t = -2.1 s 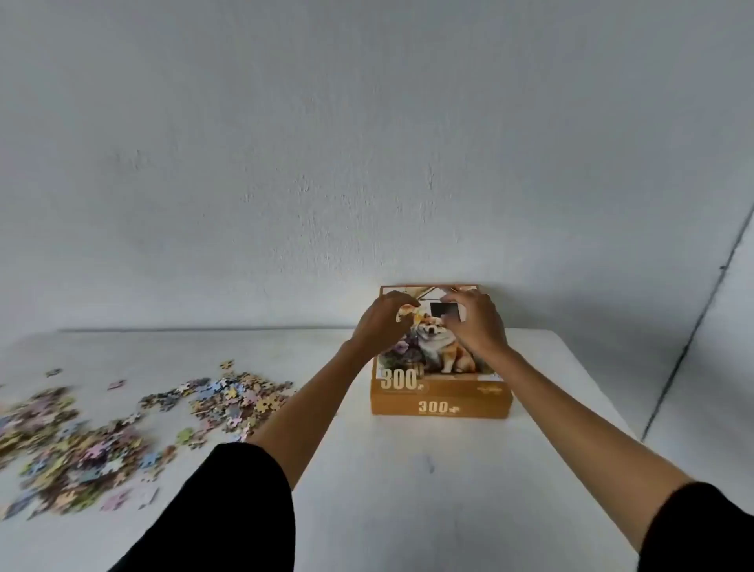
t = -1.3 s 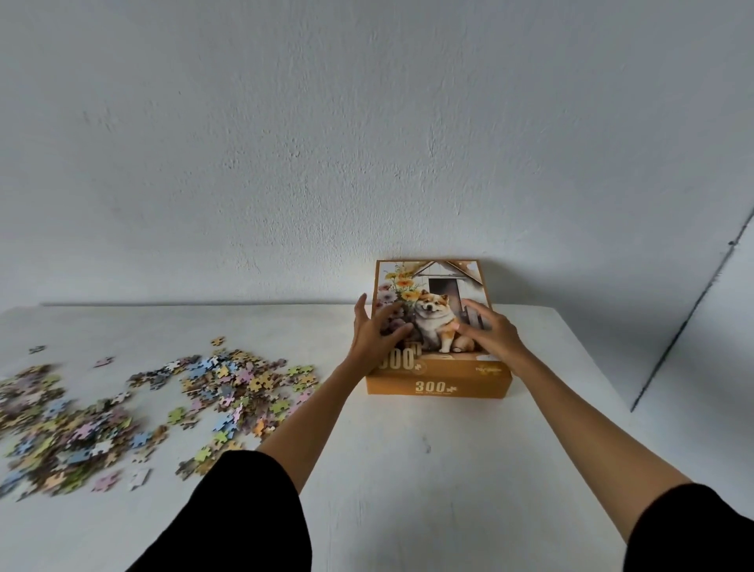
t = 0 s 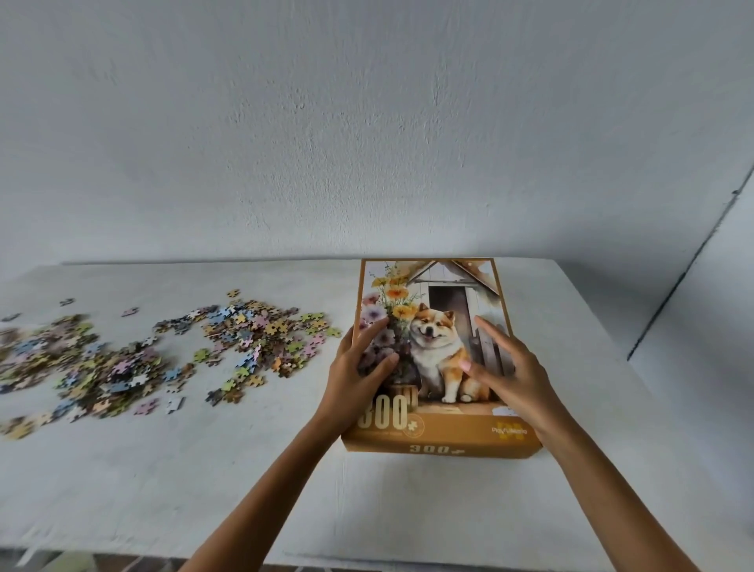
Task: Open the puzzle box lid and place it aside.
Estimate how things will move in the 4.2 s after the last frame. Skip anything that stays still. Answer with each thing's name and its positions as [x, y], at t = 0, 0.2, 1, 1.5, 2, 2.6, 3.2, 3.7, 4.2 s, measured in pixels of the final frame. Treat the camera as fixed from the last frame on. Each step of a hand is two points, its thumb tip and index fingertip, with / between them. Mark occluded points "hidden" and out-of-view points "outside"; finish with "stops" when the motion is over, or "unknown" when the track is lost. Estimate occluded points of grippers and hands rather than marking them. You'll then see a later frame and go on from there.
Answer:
orange puzzle box lid with dog picture: [434, 351] [441, 336] [572, 276] [531, 306] [529, 306] [529, 306] [529, 306] [529, 306] [516, 299]
white puzzle box bottom: hidden [395, 386] [395, 386] [395, 386] [395, 386] [389, 392] [382, 296] [389, 306] [391, 304]
left hand: [394, 353]/[388, 315] [396, 333]/[391, 293] [540, 274]/[521, 251] [502, 302]/[484, 283] [413, 313]/[410, 284] [347, 367]/[339, 328] [345, 272]/[346, 263] [362, 296]/[347, 266] [361, 293]/[347, 263]
right hand: [458, 363]/[473, 314] [469, 342]/[481, 294] [603, 270]/[600, 252] [561, 299]/[557, 279] [511, 311]/[510, 281] [426, 387]/[424, 355] [413, 289]/[414, 263] [464, 278]/[462, 254] [525, 280]/[538, 265]

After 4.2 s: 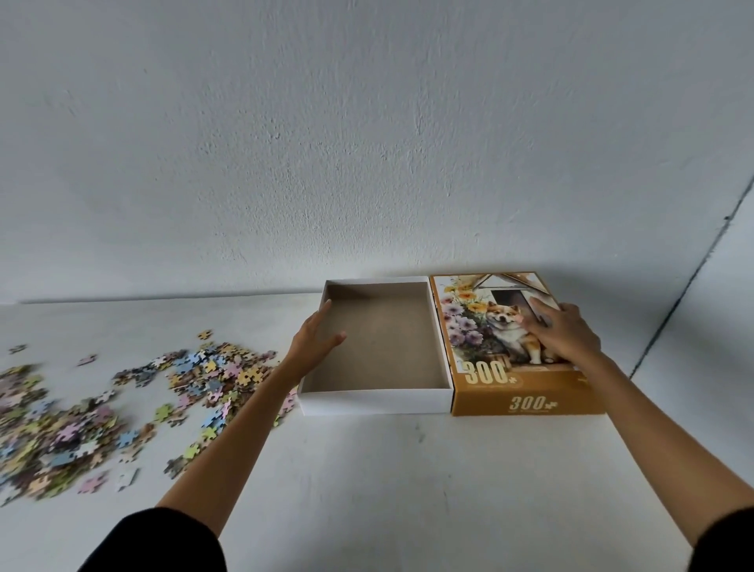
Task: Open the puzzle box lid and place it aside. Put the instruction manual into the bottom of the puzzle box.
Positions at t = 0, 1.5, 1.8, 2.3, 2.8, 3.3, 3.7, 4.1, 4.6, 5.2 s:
instruction sheet with dog picture: hidden outside outside outside outside outside outside outside [75, 323] [343, 316]
left hand: [343, 334]/[327, 300] outside outside outside outside outside outside outside [58, 353]/[50, 295] [304, 337]/[306, 284]
right hand: [518, 316]/[532, 299] [10, 356]/[21, 324] outside outside outside outside outside outside [118, 364]/[115, 313] [379, 340]/[386, 288]

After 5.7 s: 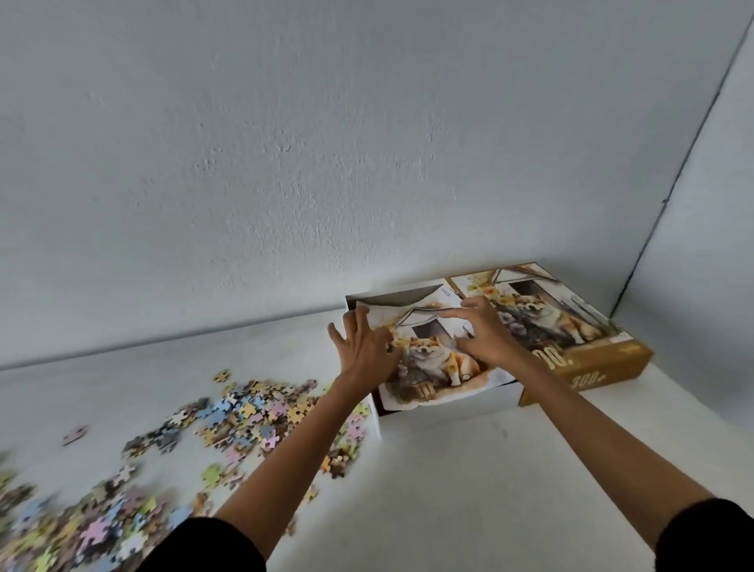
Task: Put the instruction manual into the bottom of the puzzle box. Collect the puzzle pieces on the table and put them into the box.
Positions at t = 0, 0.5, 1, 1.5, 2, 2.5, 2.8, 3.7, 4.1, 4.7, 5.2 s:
pile of colorful puzzle pieces: [183, 472] [183, 472] [183, 472] [183, 472] [183, 472] [183, 472] [183, 472] [184, 489] [196, 481] [186, 495] [196, 493]
left hand: [400, 343]/[388, 334] [417, 355]/[396, 336] [417, 353]/[397, 331] [418, 355]/[407, 331] [294, 340]/[287, 316] [131, 429]/[139, 404] [122, 448]/[133, 420] [142, 433]/[154, 408] [138, 435]/[149, 408] [138, 435]/[150, 406] [24, 417]/[52, 401]
right hand: [452, 338]/[440, 313] [430, 352]/[426, 326] [434, 347]/[430, 325] [443, 352]/[435, 329] [323, 339]/[321, 309] [177, 420]/[183, 389] [214, 428]/[229, 404] [255, 422]/[280, 396] [263, 389]/[274, 371] [211, 385]/[218, 370] [185, 414]/[188, 392]

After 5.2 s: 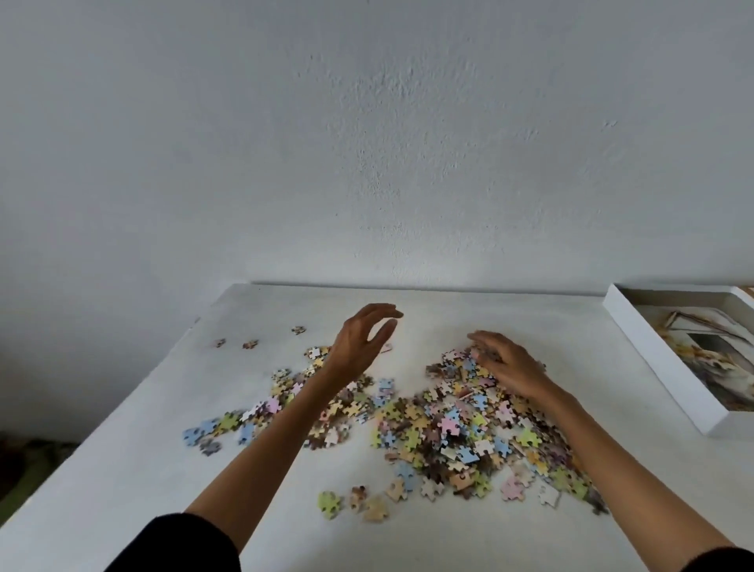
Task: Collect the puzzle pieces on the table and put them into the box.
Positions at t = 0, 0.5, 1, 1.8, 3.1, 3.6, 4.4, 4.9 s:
pile of colorful puzzle pieces: [448, 425] [431, 420] [435, 419] [432, 424] [445, 413] [449, 408] [417, 406] [429, 403]
left hand: [389, 319]/[397, 313] [237, 344]/[218, 331] [337, 337]/[345, 325] [423, 367]/[427, 350] [438, 432]/[427, 380] [436, 430]/[427, 380] [228, 387]/[229, 377] [331, 403]/[321, 373]
right hand: [472, 353]/[466, 336] [452, 355]/[445, 341] [453, 356]/[447, 341] [462, 365]/[454, 347] [468, 454]/[476, 388] [487, 437]/[532, 389] [450, 389]/[461, 356] [460, 403]/[465, 371]

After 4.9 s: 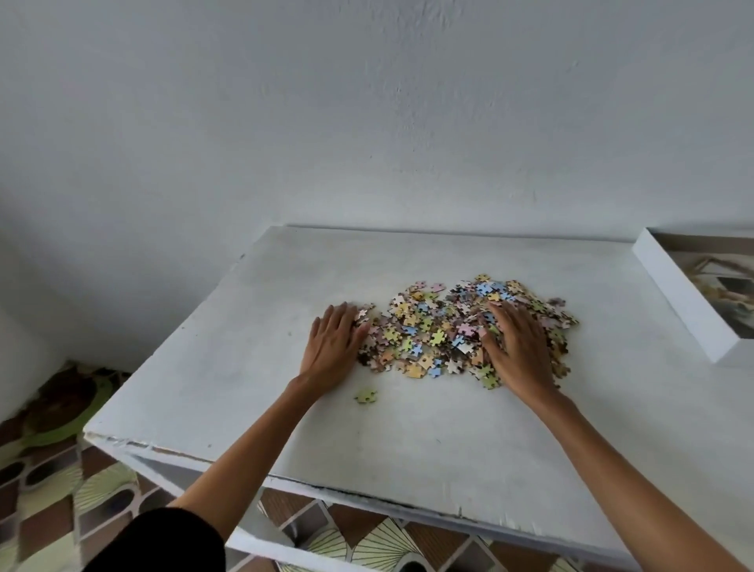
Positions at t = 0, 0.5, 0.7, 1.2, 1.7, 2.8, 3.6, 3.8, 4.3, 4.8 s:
handful of puzzle pieces: hidden hidden hidden hidden [434, 321] [521, 278] outside outside outside hidden
handful of puzzle pieces: hidden hidden hidden hidden [496, 320] [607, 252] outside outside outside hidden
left hand: [366, 324]/[357, 301] [424, 383]/[402, 310] [435, 359]/[417, 298] [458, 328]/[450, 286] [455, 328]/[445, 306] [550, 285]/[544, 264] outside outside outside [592, 267]/[580, 269]
right hand: [483, 327]/[489, 303] [474, 375]/[511, 309] [475, 360]/[505, 303] [483, 332]/[491, 285] [481, 324]/[490, 307] [585, 247]/[587, 234] outside [750, 244]/[740, 243] outside/[746, 236] [637, 249]/[625, 237]

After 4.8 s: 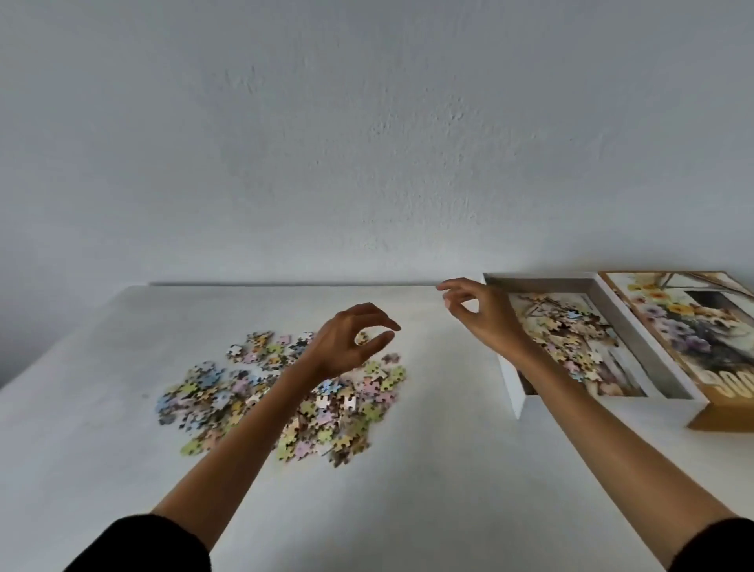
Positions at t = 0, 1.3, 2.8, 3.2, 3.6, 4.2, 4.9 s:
handful of puzzle pieces: hidden [280, 380] [570, 341] [566, 362] hidden hidden hidden
handful of puzzle pieces: hidden [317, 373] [586, 299] [587, 314] hidden hidden hidden
left hand: [388, 330]/[393, 328] [296, 386]/[301, 365] [599, 359]/[591, 339] [580, 332]/[576, 324] [492, 325]/[496, 320] [240, 362]/[232, 344] [268, 439]/[276, 358]
right hand: [443, 305]/[433, 293] [319, 379]/[323, 352] [559, 299]/[559, 289] [559, 293]/[557, 281] [494, 286]/[491, 272] [333, 350]/[349, 328] [276, 410]/[296, 343]

